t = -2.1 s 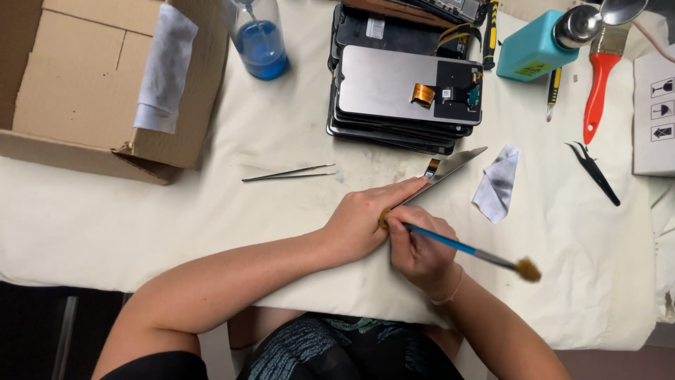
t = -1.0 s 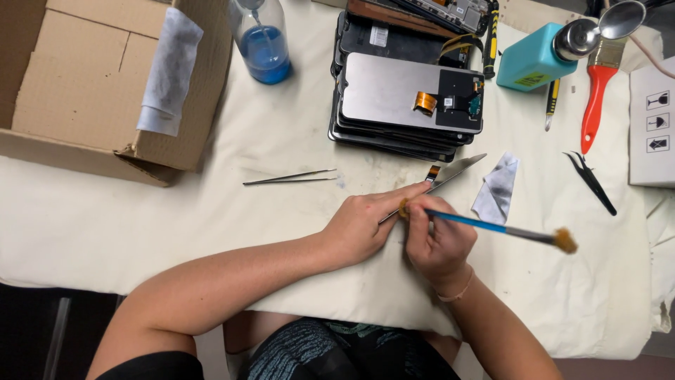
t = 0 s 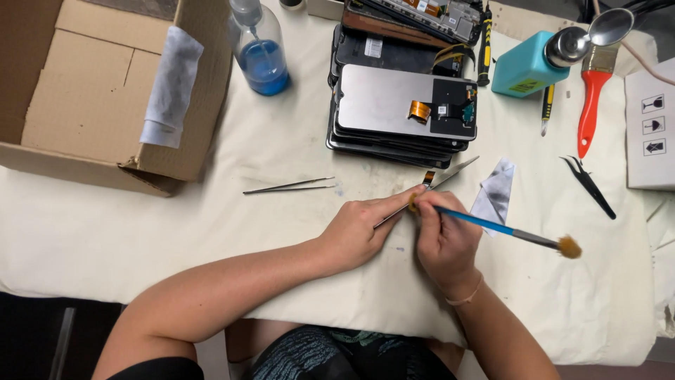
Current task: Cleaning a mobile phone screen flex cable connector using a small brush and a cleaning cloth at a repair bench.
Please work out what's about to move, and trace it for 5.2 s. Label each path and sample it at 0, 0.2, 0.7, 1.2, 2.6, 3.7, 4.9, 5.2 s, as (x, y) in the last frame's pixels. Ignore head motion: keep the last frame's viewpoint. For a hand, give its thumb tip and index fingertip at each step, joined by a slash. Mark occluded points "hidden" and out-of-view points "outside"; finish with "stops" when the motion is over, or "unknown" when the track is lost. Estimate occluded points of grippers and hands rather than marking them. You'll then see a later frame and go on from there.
blue-handled small brush: (491, 226) (506, 208) (506, 191) (515, 190) (574, 154) (580, 151) (519, 147) (492, 144)
phone screen with flex cable: (428, 189) (427, 190) (425, 201) (426, 198) (425, 197) (422, 198) (413, 206) (414, 200)
right hand: (426, 197)/(417, 203) (434, 192)/(423, 197) (443, 189)/(433, 194) (451, 183)/(443, 187) (493, 153)/(479, 162) (504, 152)/(485, 157) (475, 161)/(459, 177) (461, 166)/(449, 177)

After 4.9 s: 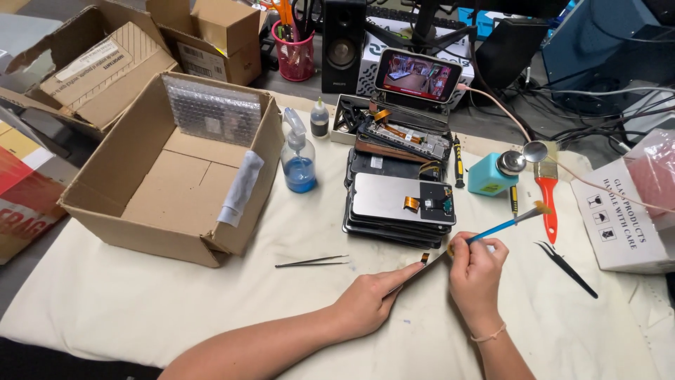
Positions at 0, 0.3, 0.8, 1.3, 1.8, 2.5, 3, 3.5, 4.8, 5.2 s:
blue-handled small brush: (496, 229) (476, 227) (527, 245) (514, 229) (523, 246) (503, 244) (511, 238) (507, 252) (478, 269) (472, 271)
right hand: (464, 240)/(453, 254) (454, 245)/(446, 256) (467, 241)/(465, 240) (460, 240)/(462, 245) (460, 243)/(458, 256) (454, 246)/(454, 254) (454, 244)/(455, 249) (446, 252)/(449, 258) (425, 260)/(426, 264) (417, 266)/(418, 269)

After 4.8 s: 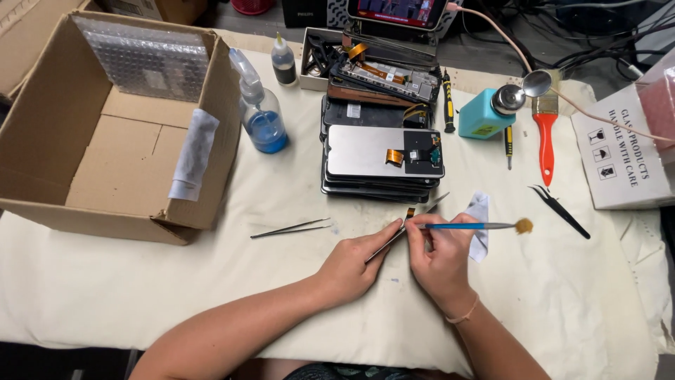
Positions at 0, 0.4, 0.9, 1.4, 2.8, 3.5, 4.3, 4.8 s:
blue-handled small brush: (467, 226) (460, 228) (446, 235) (431, 249) (427, 263) (446, 244) (480, 219) (520, 185)
right hand: (410, 220)/(411, 224) (402, 226)/(402, 230) (394, 235)/(395, 238) (387, 244)/(387, 249) (373, 252)/(378, 254) (389, 239)/(391, 241) (413, 217)/(415, 219) (453, 189)/(456, 193)

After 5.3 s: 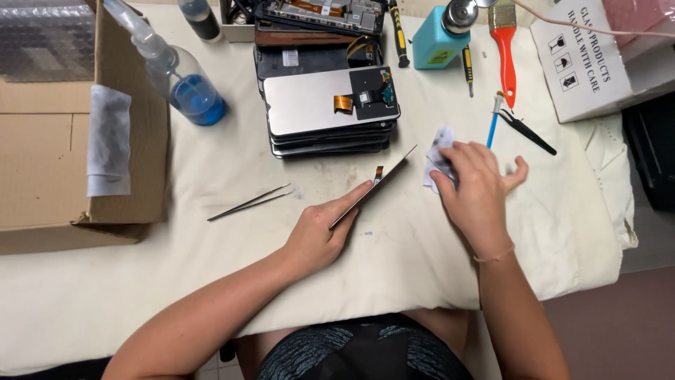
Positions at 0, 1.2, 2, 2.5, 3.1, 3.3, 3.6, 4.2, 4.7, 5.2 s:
blue-handled small brush: (491, 133) (491, 133) (491, 133) (491, 133) (495, 144) (595, 38) outside (539, 87) (509, 105) (502, 141)
phone screen with flex cable: (373, 188) (374, 193) (379, 186) (377, 191) (377, 198) (395, 215) (374, 206) (389, 179) (363, 178) (368, 194)
small white cleaning cloth: (439, 158) (398, 185) (341, 218) (415, 152) (418, 174) stops
left hand: (351, 212)/(368, 185) (352, 213)/(371, 186) (358, 222)/(333, 159) (351, 219)/(342, 166) (368, 234)/(363, 173) (417, 237)/(391, 165) (400, 225)/(393, 159) (363, 225)/(407, 138) (380, 213)/(392, 136) (379, 198)/(401, 140)
right hand: (441, 169)/(452, 151) (418, 162)/(412, 150) (346, 233)/(333, 227) (421, 153)/(409, 146) (488, 159)/(498, 171) (526, 69)/(524, 68) outside (434, 109)/(436, 108) (410, 125)/(399, 141) (399, 140)/(396, 157)

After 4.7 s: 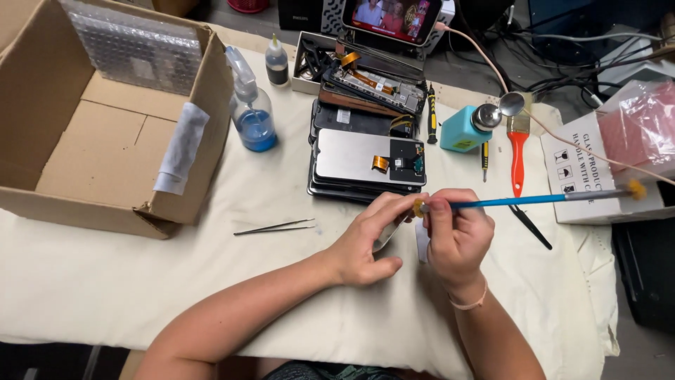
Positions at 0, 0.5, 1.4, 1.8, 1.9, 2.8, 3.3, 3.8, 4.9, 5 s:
blue-handled small brush: (525, 199) (515, 225) (495, 228) (495, 237) (496, 227) (463, 268) (477, 243) (468, 250) (473, 266) (478, 252)
phone screen with flex cable: (389, 229) (391, 244) (388, 239) (392, 236) (390, 239) (399, 230) (397, 232) (397, 235) stops
left hand: (397, 263)/(421, 200) (399, 250)/(429, 205) (397, 247)/(431, 201) (397, 247)/(429, 209) (397, 247)/(428, 213) (415, 245)/(428, 215) (410, 244)/(428, 216) (416, 247)/(429, 217) (421, 256)/(430, 214) (414, 248)/(430, 214)
right hand: (440, 195)/(427, 205) (428, 205)/(422, 218) (417, 224)/(408, 225) (415, 227)/(407, 232) (416, 227)/(409, 230) (396, 241)/(393, 254) (398, 239)/(394, 251) (395, 244)/(391, 259) (398, 249)/(395, 262) (403, 242)/(399, 254)

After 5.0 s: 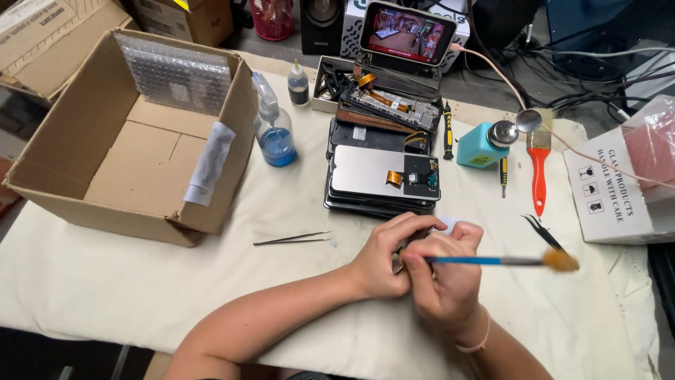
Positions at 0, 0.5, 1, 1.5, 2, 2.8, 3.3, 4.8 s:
blue-handled small brush: (483, 261) (477, 268) (477, 252) (487, 232) (502, 208) (504, 201) (486, 233) (448, 269)
phone screen with flex cable: (405, 249) (407, 244) (404, 250) (401, 247) (403, 247) (400, 248) (400, 249) (413, 237)
left hand: (424, 258)/(441, 225) (424, 255)/(440, 226) (421, 255)/(439, 227) (407, 256)/(438, 225) (404, 257)/(436, 226) (404, 254)/(436, 228) (405, 256)/(444, 224) (430, 257)/(438, 209)
right hand: (412, 251)/(409, 264) (411, 252)/(407, 264) (413, 243)/(410, 257) (423, 227)/(420, 237) (436, 208)/(425, 222) (437, 209)/(426, 222) (426, 224)/(418, 232) (392, 261)/(389, 272)

